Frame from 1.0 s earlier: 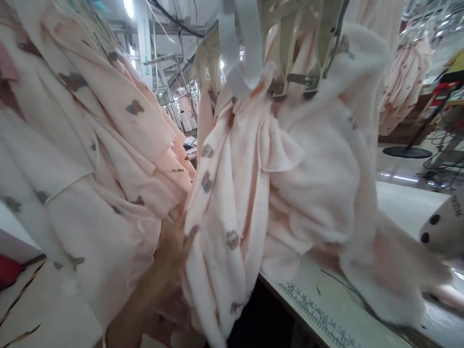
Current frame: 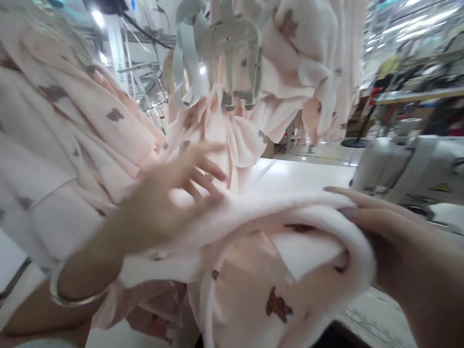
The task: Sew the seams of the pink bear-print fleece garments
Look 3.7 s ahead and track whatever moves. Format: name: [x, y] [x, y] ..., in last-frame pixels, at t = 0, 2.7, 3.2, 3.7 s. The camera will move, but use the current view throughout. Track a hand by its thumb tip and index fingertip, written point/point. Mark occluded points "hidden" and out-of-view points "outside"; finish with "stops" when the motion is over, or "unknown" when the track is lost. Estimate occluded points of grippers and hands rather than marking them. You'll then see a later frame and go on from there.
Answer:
pink bear-print fleece garment: [243, 256] [219, 193] [225, 217] [228, 202]
left hand: [216, 176]/[221, 144] [310, 246]/[307, 242] [311, 220]/[316, 222] [324, 274]/[323, 272]

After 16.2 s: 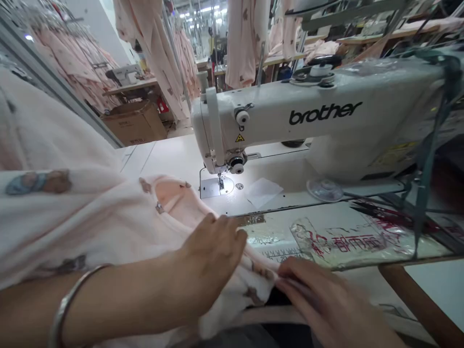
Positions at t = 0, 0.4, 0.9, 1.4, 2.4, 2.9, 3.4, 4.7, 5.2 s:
pink bear-print fleece garment: [109, 227] [122, 223] [130, 215] [125, 218] [130, 191] [129, 196] [123, 200] [131, 193] [113, 192]
left hand: [237, 265]/[236, 254] [239, 246]/[236, 232] [237, 232]/[233, 236] [239, 231]/[235, 234] [217, 185]/[217, 187] [217, 183]/[219, 183] [217, 181]/[213, 186] unknown

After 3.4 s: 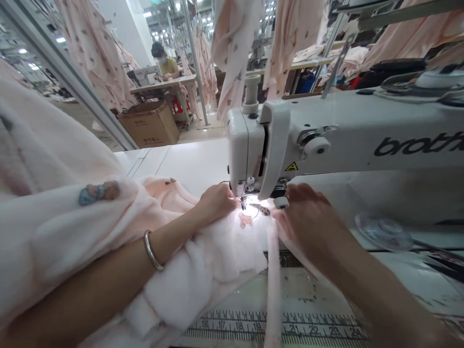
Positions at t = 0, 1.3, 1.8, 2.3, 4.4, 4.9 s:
pink bear-print fleece garment: [130, 222] [141, 217] [119, 216] hidden [62, 109] [62, 109]
right hand: [276, 215]/[270, 213] [250, 241]/[236, 224] [290, 227]/[271, 224] unknown

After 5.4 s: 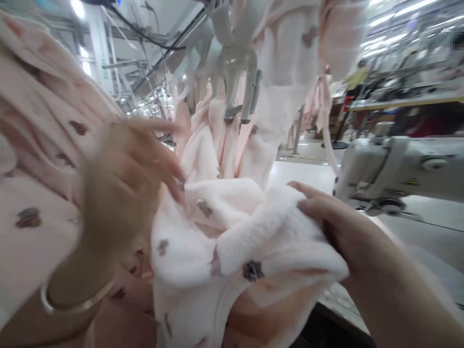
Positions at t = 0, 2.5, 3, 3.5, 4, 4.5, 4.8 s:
pink bear-print fleece garment: [236, 256] [260, 219] [276, 191] [268, 202] [254, 215] [256, 216] [260, 218]
left hand: [189, 168]/[181, 122] [305, 197]/[304, 196] [317, 264]/[313, 265] [344, 280]/[342, 271] [322, 245]/[330, 240] [335, 257]/[332, 251] [350, 268]/[343, 259]
right hand: [294, 206]/[288, 207] [387, 284]/[389, 294] unknown

